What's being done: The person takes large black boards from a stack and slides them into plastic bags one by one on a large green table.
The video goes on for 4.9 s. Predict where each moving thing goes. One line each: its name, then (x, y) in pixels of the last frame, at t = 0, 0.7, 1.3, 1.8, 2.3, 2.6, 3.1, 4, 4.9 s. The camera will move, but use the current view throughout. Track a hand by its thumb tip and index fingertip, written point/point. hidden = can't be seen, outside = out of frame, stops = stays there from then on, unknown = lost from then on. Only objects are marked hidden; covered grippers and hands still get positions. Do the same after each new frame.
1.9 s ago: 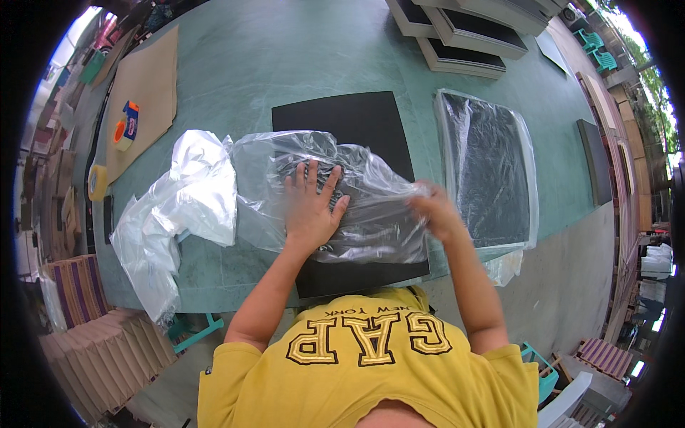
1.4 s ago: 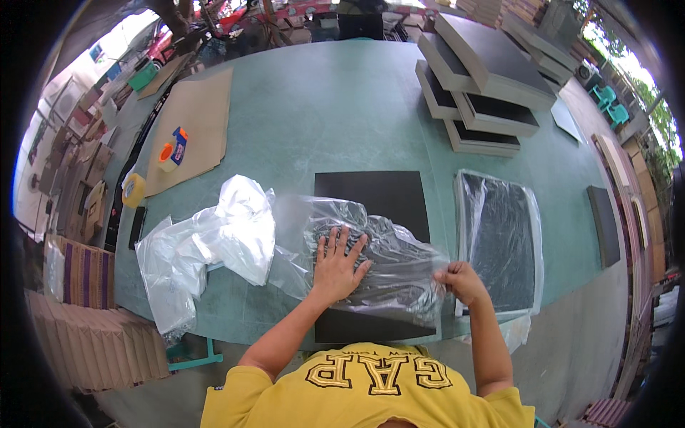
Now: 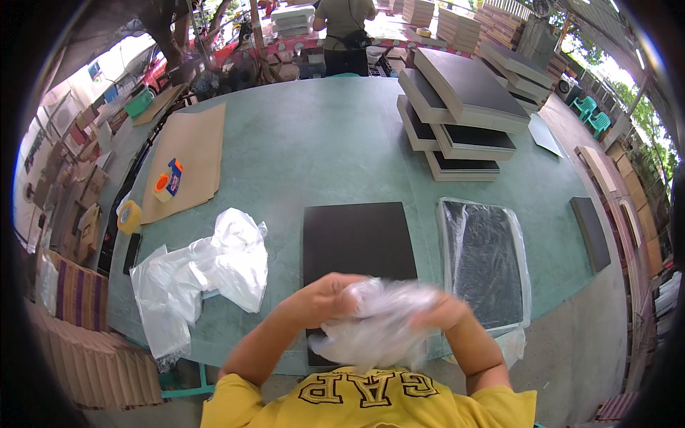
clear plastic bag: (380, 321) (362, 285) (374, 216) (370, 207) (367, 209) (357, 264) (357, 265) (378, 280) (487, 263)
black board with white back: (360, 273) (360, 273) (360, 273) (366, 279) (365, 272) (358, 286) (358, 291) (378, 280) (487, 263)
left hand: (360, 284)/(369, 292) (312, 326)/(309, 323) (317, 219)/(322, 209) (299, 203)/(315, 190) (289, 233)/(293, 233) (297, 328)/(295, 326) (322, 317)/(326, 308) (327, 372)/(340, 374) (243, 258)/(241, 252)
right hand: (403, 343)/(374, 334) (425, 287)/(428, 280) (427, 213)/(413, 198) (436, 204)/(421, 193) (451, 221)/(444, 227) (438, 338)/(443, 330) (414, 311)/(408, 299) (423, 345)/(418, 322) (514, 332)/(513, 328)

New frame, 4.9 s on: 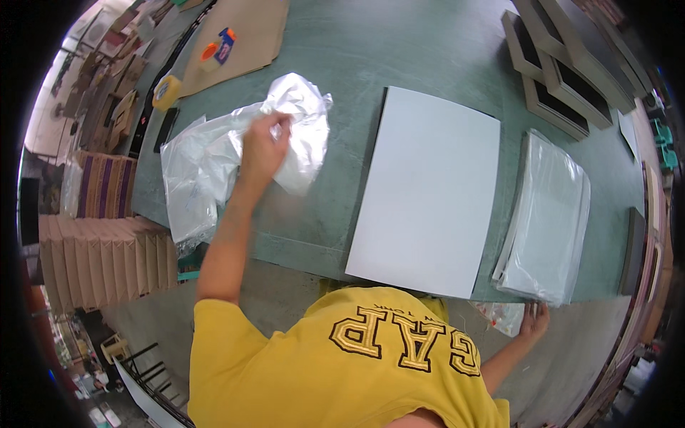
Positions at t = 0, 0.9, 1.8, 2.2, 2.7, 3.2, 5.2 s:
clear plastic bag: (284, 128) (318, 110) (404, 157) (407, 159) (439, 172) (439, 124) (428, 125)
left hand: (293, 132)/(291, 125) (354, 108)/(355, 123) (415, 184)/(415, 150) (416, 177)/(413, 164) (450, 139)/(440, 145) (448, 140)/(441, 129) (347, 113)/(345, 107)
right hand: (544, 303)/(543, 297) (506, 202)/(484, 195) (474, 135)/(467, 139) (474, 155)/(472, 164) (496, 162)/(493, 179) (493, 179)/(492, 187) (506, 149)/(501, 134)

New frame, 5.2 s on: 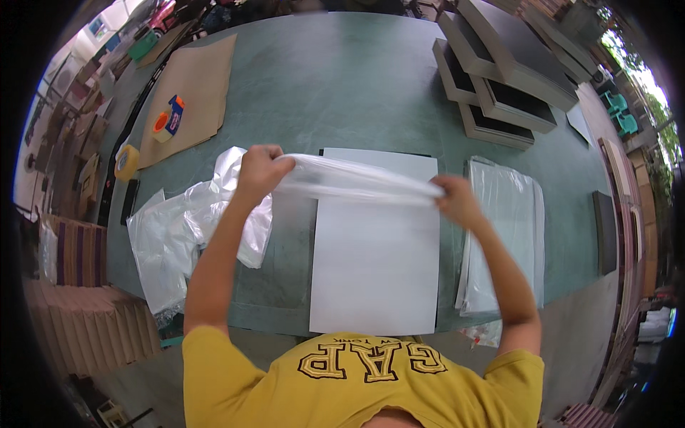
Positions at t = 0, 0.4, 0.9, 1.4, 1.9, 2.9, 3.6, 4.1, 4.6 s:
clear plastic bag: (359, 180) (375, 159) (367, 198) (365, 237) (367, 262) (519, 219) (502, 234) stops
black board with white back: (377, 241) (375, 241) (370, 237) (366, 247) (366, 267) (518, 217) (502, 234) stops
clear plastic bag: hidden hidden hidden hidden hidden hidden hidden (217, 217) (298, 238)
left hand: (278, 185)/(276, 179) (304, 156)/(317, 146) (294, 246)/(301, 241) (357, 316)/(354, 301) (286, 326)/(291, 314) (369, 335)/(389, 331) (221, 201)/(199, 183) (200, 193)/(199, 195) (357, 246)/(344, 223)
right hand: (439, 185)/(432, 171) (441, 164)/(437, 150) (444, 243)/(441, 251) (381, 313)/(382, 298) (435, 330)/(436, 313) (486, 289)/(487, 284) (485, 309)/(472, 325) (467, 283)/(460, 291) (402, 210)/(362, 231)

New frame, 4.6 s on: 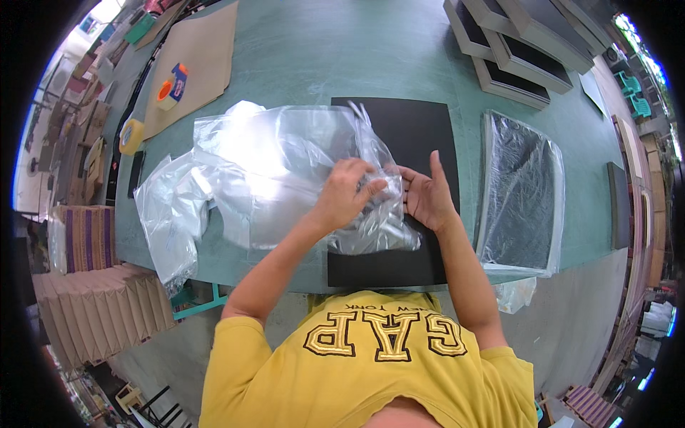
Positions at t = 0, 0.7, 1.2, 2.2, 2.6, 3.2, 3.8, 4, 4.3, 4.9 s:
clear plastic bag: (321, 182) (364, 195) (365, 210) (377, 182) (446, 186) (428, 239) (404, 162) (373, 191) (424, 200) (372, 178)
clear plastic bag: hidden hidden (390, 150) (336, 218) (323, 188) (446, 358) (334, 133) (281, 143) (319, 184) (268, 139)
left hand: (383, 191)/(369, 168) (366, 181)/(351, 157) (298, 163)/(299, 167) (320, 161)/(312, 156) (421, 209)/(412, 204) (364, 237)/(388, 226) (311, 206)/(308, 194) (285, 202)/(289, 191) (346, 252)/(349, 248) (281, 194)/(283, 192)
right hand: (429, 158)/(387, 178) (417, 181)/(413, 183) (455, 188)/(445, 189) (464, 169)/(449, 187) (469, 165)/(470, 136) (450, 291)/(441, 277) (458, 189)/(458, 178) (442, 232)/(437, 222) (445, 203)/(437, 187) (440, 217)/(442, 211)

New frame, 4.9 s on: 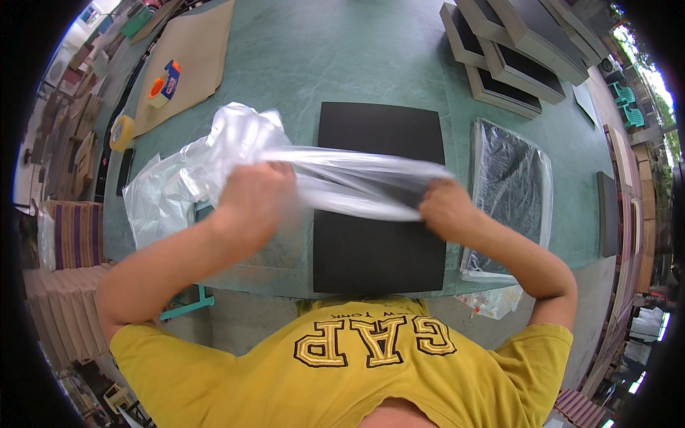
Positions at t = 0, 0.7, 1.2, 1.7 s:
clear plastic bag: (359, 184) (374, 133) (386, 102) (383, 142)
black board with white back: (381, 198) (381, 198) (384, 176) (379, 196)
clear plastic bag: (255, 144) (295, 174) stops
left hand: (267, 199)/(269, 197) (294, 130)/(304, 106) (302, 94)/(322, 80) (297, 181)/(303, 174)
right hand: (426, 224)/(429, 218) (441, 139)/(433, 122) (461, 111)/(454, 99) (462, 196)/(458, 205)

